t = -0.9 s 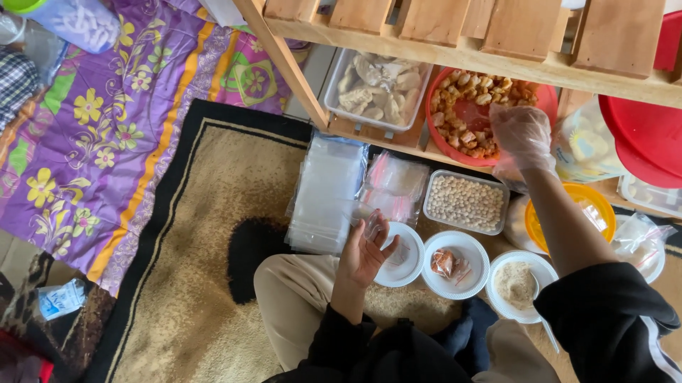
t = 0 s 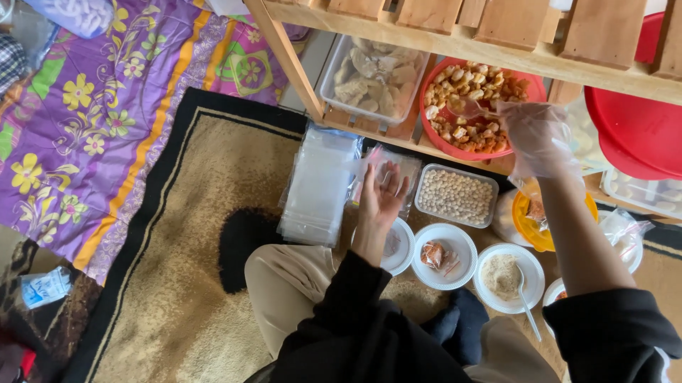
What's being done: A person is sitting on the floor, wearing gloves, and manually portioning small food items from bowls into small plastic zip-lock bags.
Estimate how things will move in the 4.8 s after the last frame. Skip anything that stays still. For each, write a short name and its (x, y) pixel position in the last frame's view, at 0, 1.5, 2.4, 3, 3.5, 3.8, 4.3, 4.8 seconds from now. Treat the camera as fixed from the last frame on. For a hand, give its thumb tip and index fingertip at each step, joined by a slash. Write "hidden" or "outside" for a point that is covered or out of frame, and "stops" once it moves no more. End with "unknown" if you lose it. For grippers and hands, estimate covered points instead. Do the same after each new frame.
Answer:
small clear zip-lock bag: (375, 176) (390, 185) (383, 188) (409, 169) (425, 185) (452, 200) (475, 204) (467, 207)
clear plastic spoon: (475, 110) (488, 121) (479, 102) (453, 165) (463, 191) (490, 202) (506, 231) (508, 240)
scoop of fried snack pieces: hidden hidden hidden (434, 162) (422, 186) (433, 196) (462, 203) (447, 209)
left hand: (372, 166)/(384, 165) (377, 179)/(398, 171) (373, 184)/(392, 177) (397, 161)/(412, 148) (468, 197)/(455, 154) (473, 230)/(464, 158) (448, 210)/(457, 193) (445, 210)/(449, 192)
right hand: (508, 106)/(503, 119) (520, 107)/(529, 113) (495, 116)/(491, 108) (502, 172)/(485, 160) (480, 201)/(473, 192) (508, 209)/(505, 219) (523, 231)/(525, 200) (537, 231)/(564, 265)

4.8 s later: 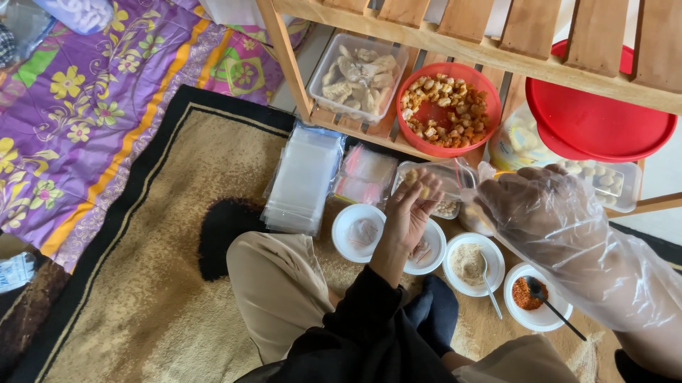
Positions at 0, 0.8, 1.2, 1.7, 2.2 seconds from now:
small clear zip-lock bag: (437, 183) (385, 181) (363, 169) stops
clear plastic spoon: (469, 193) (422, 191) (424, 172) (452, 113) (455, 120)
scoop of fried snack pieces: (420, 185) (365, 187) (347, 178) stops
left hand: (418, 185)/(421, 171) (370, 187)/(381, 150) (357, 161)/(368, 147) (347, 163)/(368, 154) (353, 164)/(370, 156)
right hand: (491, 183)/(512, 208) (427, 195)/(430, 202) (436, 175)/(437, 177) (463, 114)/(466, 120) (508, 129)/(507, 130)

